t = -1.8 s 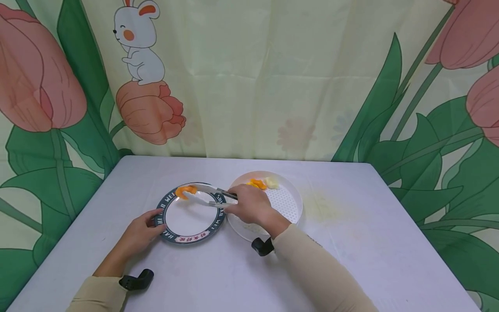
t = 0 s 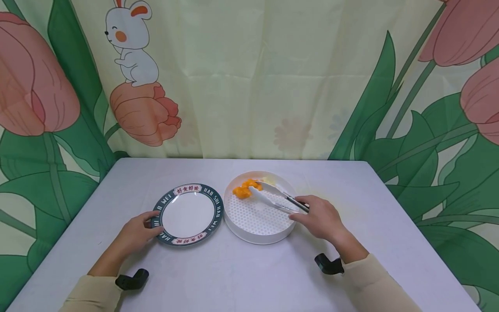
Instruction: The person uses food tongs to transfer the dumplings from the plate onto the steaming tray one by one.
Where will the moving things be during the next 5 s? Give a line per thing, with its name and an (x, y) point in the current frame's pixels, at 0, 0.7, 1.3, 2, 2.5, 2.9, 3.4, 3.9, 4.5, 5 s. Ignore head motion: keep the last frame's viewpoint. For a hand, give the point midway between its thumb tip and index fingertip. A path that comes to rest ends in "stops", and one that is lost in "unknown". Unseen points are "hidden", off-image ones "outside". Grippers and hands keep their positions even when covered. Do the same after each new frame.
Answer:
metal food tongs: (281, 198) (299, 198) (299, 199) (293, 200) (295, 199) (294, 197) (278, 200) (263, 204) (242, 217) (224, 225)
orange dumpling: (253, 185) (270, 184) (271, 188) (267, 191) (266, 196) stops
right hand: (296, 208) (313, 208) (314, 209) (309, 210) (310, 208) (308, 206) (293, 209) (280, 212) (255, 225) (239, 238)

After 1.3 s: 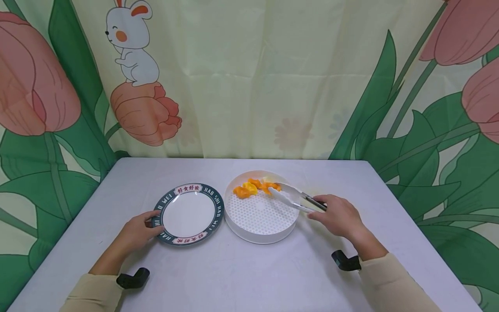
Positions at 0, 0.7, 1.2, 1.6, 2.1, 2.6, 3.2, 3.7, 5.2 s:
metal food tongs: (299, 198) (294, 200) (296, 199) (294, 196) (279, 199) (264, 204) (242, 217) (225, 225) (213, 241)
right hand: (314, 209) (310, 210) (311, 208) (309, 206) (294, 209) (281, 212) (256, 225) (240, 237) (227, 252)

